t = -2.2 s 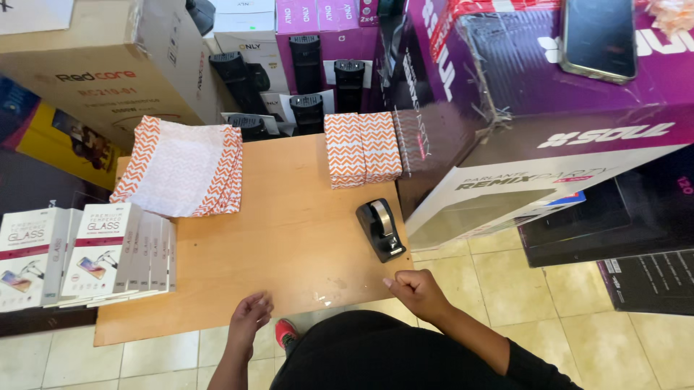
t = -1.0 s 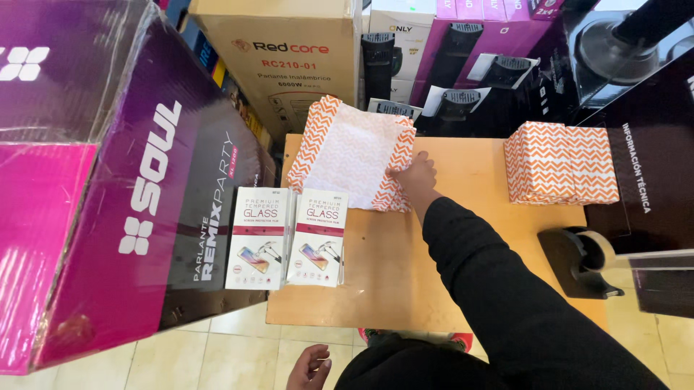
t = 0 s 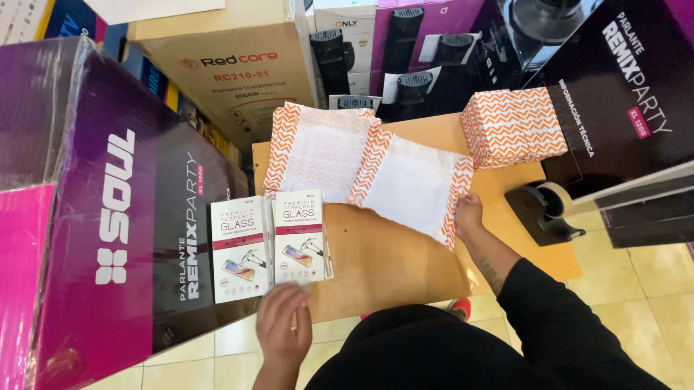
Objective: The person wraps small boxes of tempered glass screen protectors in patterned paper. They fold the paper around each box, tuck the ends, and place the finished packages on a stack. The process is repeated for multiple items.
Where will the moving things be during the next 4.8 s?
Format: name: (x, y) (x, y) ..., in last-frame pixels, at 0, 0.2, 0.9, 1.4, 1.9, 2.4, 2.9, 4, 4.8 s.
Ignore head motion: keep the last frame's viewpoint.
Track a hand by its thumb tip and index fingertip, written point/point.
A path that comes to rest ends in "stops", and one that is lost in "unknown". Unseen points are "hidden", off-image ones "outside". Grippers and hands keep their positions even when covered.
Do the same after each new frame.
orange chevron wrapping paper sheet: (412, 185) (418, 229) (421, 237) (428, 218) (432, 228) (432, 233) (436, 231) (441, 236) (447, 225)
white tempered glass screen protector box: (240, 249) (240, 249) (242, 228) (428, 219) (448, 251) (463, 246) (469, 248) (467, 256) (465, 240)
left hand: (302, 300)/(306, 290) (314, 259)/(265, 229) (271, 261)/(240, 242) (425, 258)/(422, 224) (445, 248)/(427, 239) (484, 269)/(435, 238) (478, 274)/(445, 236) (455, 292)/(445, 242) (457, 267)/(447, 237)
right hand: (459, 193)/(462, 193) (464, 220)/(463, 222) (463, 227)/(468, 235) (457, 252)/(458, 252) (465, 258)/(460, 267) (476, 270)/(473, 265) (495, 243)/(496, 240) (494, 243)/(499, 242) (496, 224)/(504, 226)

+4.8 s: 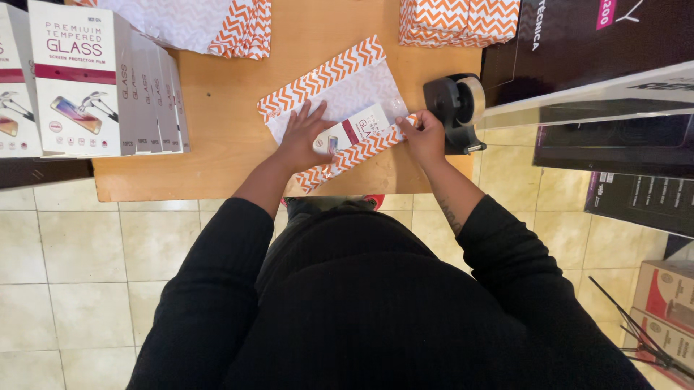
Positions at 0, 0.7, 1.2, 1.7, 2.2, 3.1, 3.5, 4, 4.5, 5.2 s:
orange chevron wrapping paper sheet: (338, 110) (335, 108) (340, 111) (341, 111) (338, 112) (336, 113) (336, 112) (340, 118) (345, 123) (346, 124)
white tempered glass screen protector box: (351, 132) (355, 132) (355, 139) (356, 141) (351, 138) (351, 142) (352, 142) (347, 153) stops
left hand: (336, 161)/(336, 125) (340, 164)/(332, 130) (336, 169)/(331, 134) (337, 170)/(332, 135) (336, 168)/(331, 135) (336, 169)/(331, 136) (337, 172)/(335, 129) (350, 140)/(345, 125) (324, 105)/(325, 93) (320, 92)/(320, 82)
right hand: (399, 119)/(408, 123) (402, 123)/(420, 107) (473, 137)/(469, 136) (441, 176)/(439, 181) (354, 156)/(358, 152) (347, 161)/(372, 144) (347, 160)/(370, 143) (354, 179)/(338, 148) (358, 176)/(336, 151) (358, 169)/(334, 151)

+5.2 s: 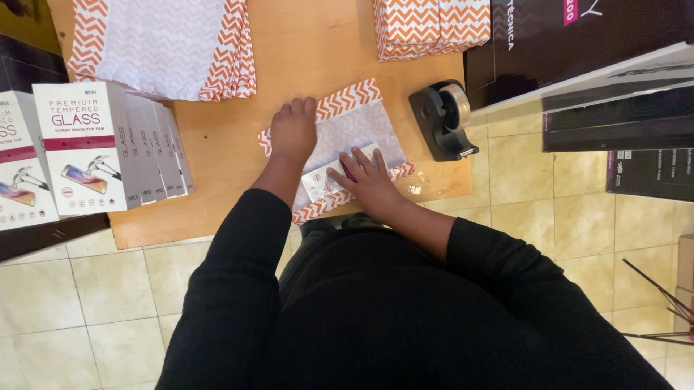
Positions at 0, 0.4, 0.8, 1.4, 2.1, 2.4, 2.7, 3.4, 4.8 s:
white tempered glass screen protector box: (338, 173) (339, 174) (339, 173) (335, 173) (337, 174) (341, 170) (344, 167) (347, 162) (350, 158)
left hand: (308, 116)/(307, 106) (316, 120)/(309, 111) (318, 126)/(310, 101) (323, 126)/(321, 114) (316, 120)/(315, 107) (329, 148)/(326, 136) (340, 152)/(324, 127) (346, 143)/(324, 117) (345, 142)/(335, 119)

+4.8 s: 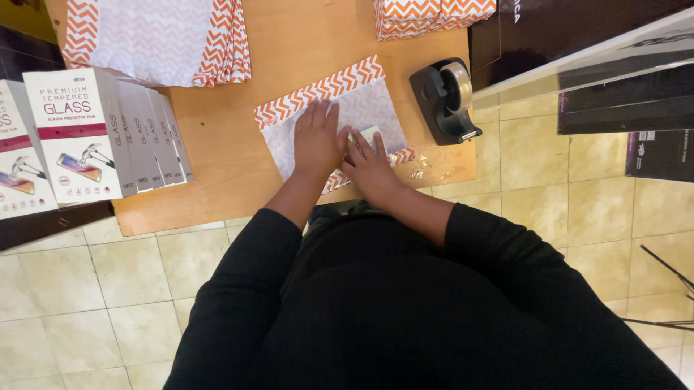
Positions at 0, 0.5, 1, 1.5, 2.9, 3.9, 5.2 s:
orange chevron wrapping paper sheet: (336, 117) (332, 125) (329, 128) (331, 129) (330, 131) (327, 131) (326, 128)
white tempered glass screen protector box: (352, 145) (350, 155) (347, 157) (348, 158) (346, 161) (336, 157) (324, 154)
left hand: (347, 128)/(336, 105) (347, 139)/(324, 106) (347, 141)/(326, 107) (348, 142)/(334, 106) (350, 143)/(340, 109) (329, 135)/(299, 104) (311, 119)/(309, 103)
right hand: (350, 167)/(338, 159) (474, 121)/(473, 118) (484, 131)/(484, 132) (406, 148)/(408, 144) (477, 124)/(478, 114) (364, 136)/(362, 134) (338, 192)/(325, 147)

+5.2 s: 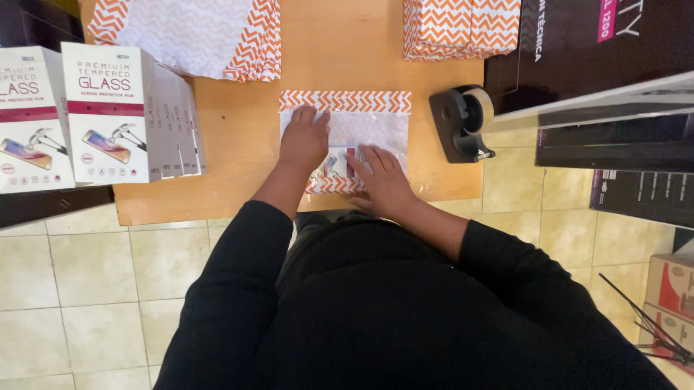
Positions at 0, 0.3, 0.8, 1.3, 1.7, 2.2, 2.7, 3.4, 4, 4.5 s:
orange chevron wrapping paper sheet: (345, 138) (344, 139) (342, 148) (348, 169) (336, 188) (344, 109) (310, 104) (286, 124) (322, 109) (329, 122)
white tempered glass screen protector box: (344, 163) (342, 167) (339, 178) hidden hidden hidden hidden hidden hidden hidden
left hand: (329, 128)/(328, 112) (328, 136)/(325, 113) (329, 115)/(329, 115) (346, 173)/(349, 176) (322, 172)/(313, 146) (328, 133)/(329, 115) (320, 134)/(305, 108) (298, 161)/(289, 129) (340, 158)/(312, 124) (359, 179)/(316, 147)
right hand: (352, 201)/(347, 156) (355, 200)/(347, 153) (364, 204)/(343, 166) (362, 191)/(359, 159) (367, 201)/(358, 180) (368, 159)/(382, 112) (464, 128)/(464, 114) (480, 157)/(478, 161) (414, 173)/(423, 157) (410, 158)/(423, 138)

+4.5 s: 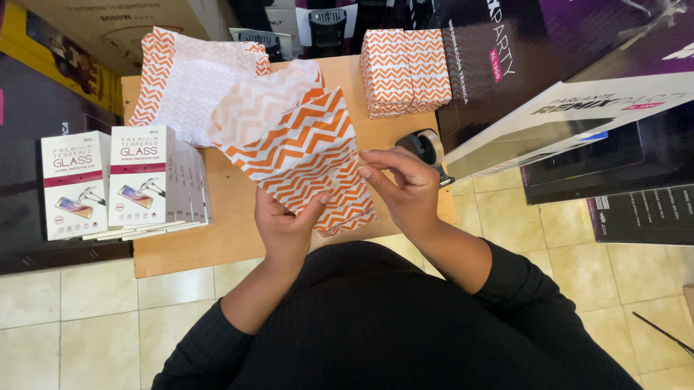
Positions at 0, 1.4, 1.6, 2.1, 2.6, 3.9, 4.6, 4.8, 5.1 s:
orange chevron wrapping paper sheet: (298, 152) (357, 171) (354, 169) (364, 180) (408, 237) (467, 249) (345, 316) (332, 310) (330, 298)
white tempered glass screen protector box: hidden hidden hidden hidden (403, 224) (476, 250) hidden hidden hidden
left hand: (326, 192)/(291, 171) (364, 225)/(350, 183) (361, 209)/(352, 174) (368, 223)/(357, 180) (377, 215)/(371, 200) (438, 290)/(453, 274) (316, 317)/(323, 320) (291, 320)/(307, 317) (315, 305)/(325, 294)
right hand: (358, 168)/(364, 151) (409, 180)/(376, 161) (396, 196)/(372, 162) (420, 199)/(408, 150) (524, 259)/(498, 183) (470, 273)/(504, 219) (378, 321)/(350, 288) (359, 310)/(338, 287) (351, 306)/(343, 279)

